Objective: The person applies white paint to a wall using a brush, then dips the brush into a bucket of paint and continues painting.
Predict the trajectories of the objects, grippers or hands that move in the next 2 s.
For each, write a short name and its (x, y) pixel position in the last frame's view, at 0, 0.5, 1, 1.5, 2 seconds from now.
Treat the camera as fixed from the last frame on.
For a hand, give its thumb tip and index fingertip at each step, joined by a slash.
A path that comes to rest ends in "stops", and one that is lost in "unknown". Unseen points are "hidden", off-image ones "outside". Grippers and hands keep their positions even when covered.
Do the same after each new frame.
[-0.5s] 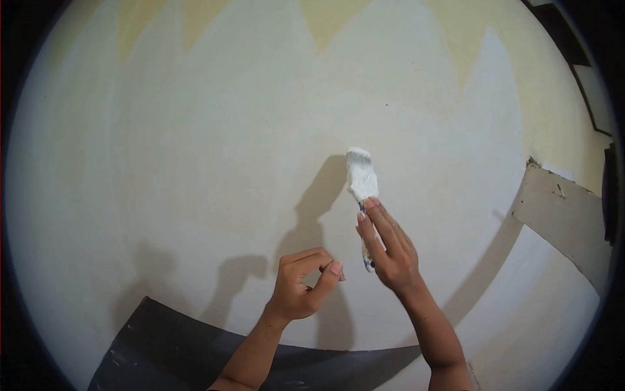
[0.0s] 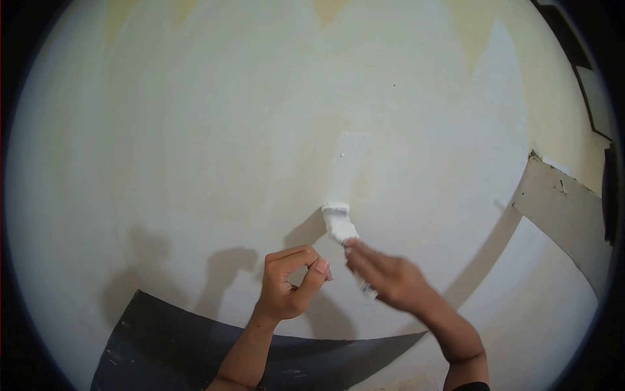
paintbrush coated in white paint: (345, 235) (357, 156) (382, 153) (335, 247) (347, 223)
left hand: (322, 261)/(323, 276) (332, 257)/(333, 276) (327, 266)/(329, 283) (319, 252)/(320, 266) (313, 244)/(315, 260)
right hand: (365, 275)/(353, 255) (368, 203)/(362, 178) (398, 173)/(395, 152) (356, 284)/(343, 264) (353, 268)/(346, 249)

